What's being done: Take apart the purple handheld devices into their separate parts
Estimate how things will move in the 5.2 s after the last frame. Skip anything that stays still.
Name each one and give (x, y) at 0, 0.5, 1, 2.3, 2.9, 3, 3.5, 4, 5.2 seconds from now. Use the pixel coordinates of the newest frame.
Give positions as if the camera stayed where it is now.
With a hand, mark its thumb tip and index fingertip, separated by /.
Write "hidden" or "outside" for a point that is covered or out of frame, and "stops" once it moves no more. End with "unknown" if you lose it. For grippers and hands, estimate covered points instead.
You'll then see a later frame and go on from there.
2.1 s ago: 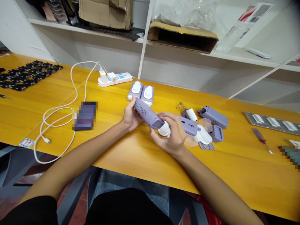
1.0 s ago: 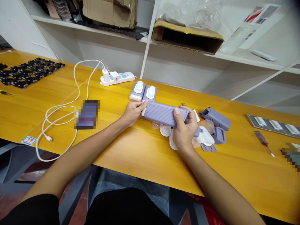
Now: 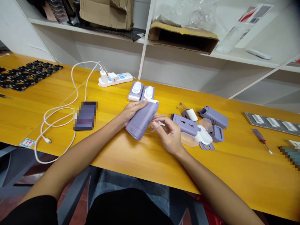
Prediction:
purple handheld device body: (142, 120) (137, 128) (143, 130) (143, 133) (143, 132) (143, 132) (142, 132) (141, 133) (144, 132)
white end cap: (151, 101) (155, 118) (161, 118) (161, 124) (161, 123) (161, 122) (159, 120) (160, 127) (161, 122)
left hand: (149, 100)/(150, 107) (152, 110)/(150, 121) (149, 114)/(155, 122) (155, 141)/(158, 129) (155, 140)/(157, 129) (155, 140)/(156, 129) (155, 138)/(154, 129) (153, 139)/(152, 131) (157, 136)/(153, 128)
right hand: (155, 123)/(155, 122) (147, 130)/(152, 114) (158, 118)/(164, 126) (156, 123)/(160, 120) (157, 122)/(160, 119) (158, 121)/(160, 120) (160, 119)/(158, 119) (156, 121)/(158, 122) (159, 118)/(159, 118)

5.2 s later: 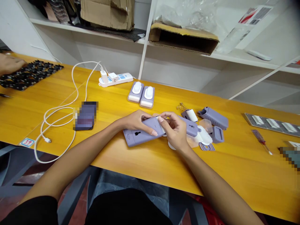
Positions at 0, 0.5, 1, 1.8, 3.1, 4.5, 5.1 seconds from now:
purple handheld device body: (143, 132) (143, 133) (142, 134) (142, 135) (142, 135) (144, 137) (145, 138)
white end cap: (161, 122) (159, 122) (160, 125) (161, 132) (160, 130) (162, 124) (163, 124)
left hand: (157, 136)/(153, 128) (156, 137)/(150, 130) (156, 138)/(150, 131) (155, 141)/(149, 133) (155, 140)/(149, 132) (160, 142)/(154, 134) (160, 143)/(151, 134)
right hand: (158, 118)/(159, 119) (155, 120)/(159, 121) (154, 120)/(159, 123) (152, 122)/(160, 124) (156, 119)/(157, 123) (160, 119)/(162, 125) (161, 119)/(162, 125)

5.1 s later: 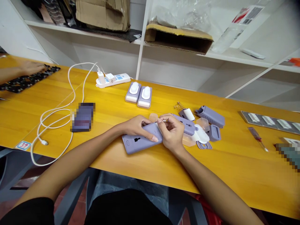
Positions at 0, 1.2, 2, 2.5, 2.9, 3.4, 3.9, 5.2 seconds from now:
white end cap: (160, 124) (161, 127) (162, 128) (159, 127) (159, 128) (162, 130) (163, 129) (172, 118)
left hand: (157, 143)/(149, 134) (159, 142)/(152, 134) (163, 138)/(158, 121) (162, 137)/(156, 124) (162, 138)/(155, 124) (166, 143)/(158, 125) (165, 141)/(158, 122) (164, 126)/(155, 117)
right hand: (158, 119)/(159, 124) (163, 119)/(161, 124) (163, 118)/(160, 124) (159, 119)/(157, 124) (160, 119)/(158, 125) (164, 121)/(161, 128) (168, 120)/(165, 123) (178, 110)/(176, 106)

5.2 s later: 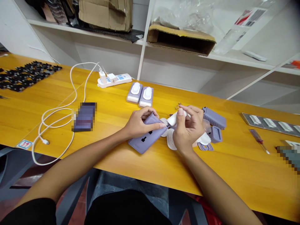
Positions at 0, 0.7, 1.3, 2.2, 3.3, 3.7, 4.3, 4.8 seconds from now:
purple handheld device body: (147, 134) (145, 127) (144, 123) stops
white end cap: (174, 119) (173, 118) (162, 119) (168, 116) (162, 116) hidden hidden hidden
left hand: (166, 127)/(157, 117) (161, 117)/(150, 111) (157, 111)/(145, 107) stops
right hand: (180, 111)/(178, 107) (180, 111)/(181, 109) (158, 118)/(156, 119) (163, 113)/(164, 113) (160, 118)/(155, 111) (162, 117)/(157, 115) (160, 126)/(155, 121) (159, 125)/(152, 127)

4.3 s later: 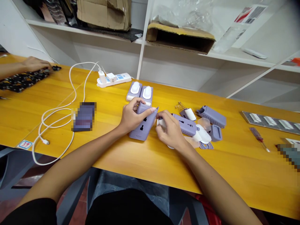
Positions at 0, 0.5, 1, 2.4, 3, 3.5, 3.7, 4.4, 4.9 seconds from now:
left hand: (155, 110)/(145, 105) (156, 111)/(145, 107) (156, 110)/(146, 107) (156, 111)/(146, 107) (156, 111)/(146, 107) (156, 111)/(146, 107) (157, 111)/(146, 107) (158, 114)/(149, 110) (157, 111)/(146, 105)
right hand: (159, 125)/(155, 120) (159, 124)/(152, 126) (159, 126)/(150, 125) (169, 115)/(161, 107) (164, 116)/(159, 105) (157, 119)/(151, 112) (157, 118)/(151, 113) (159, 120)/(151, 117) (159, 119)/(151, 110)

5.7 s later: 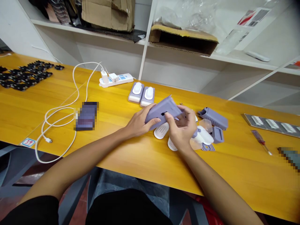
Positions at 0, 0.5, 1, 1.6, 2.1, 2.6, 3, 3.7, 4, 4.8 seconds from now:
purple handheld device body: (162, 113) (169, 108) (169, 108) (167, 110) (168, 110) (169, 109) (169, 109) (155, 112) (146, 123) (161, 114)
left hand: (160, 119)/(157, 105) (155, 108)/(153, 107) (154, 113)/(150, 106) (152, 112)/(148, 108) (153, 112)/(148, 109) (154, 113)/(147, 108) (155, 112)/(152, 110) (145, 97)/(142, 100) (151, 103)/(146, 105) (162, 120)/(157, 104)
right hand: (167, 114)/(176, 107) (181, 108)/(191, 108) (180, 107)/(189, 105) (178, 109)/(183, 102) (180, 107)/(182, 100) (180, 106)/(184, 98) (180, 105)/(179, 100) (160, 118)/(161, 104) (149, 127)/(149, 113) (163, 113)/(174, 108)

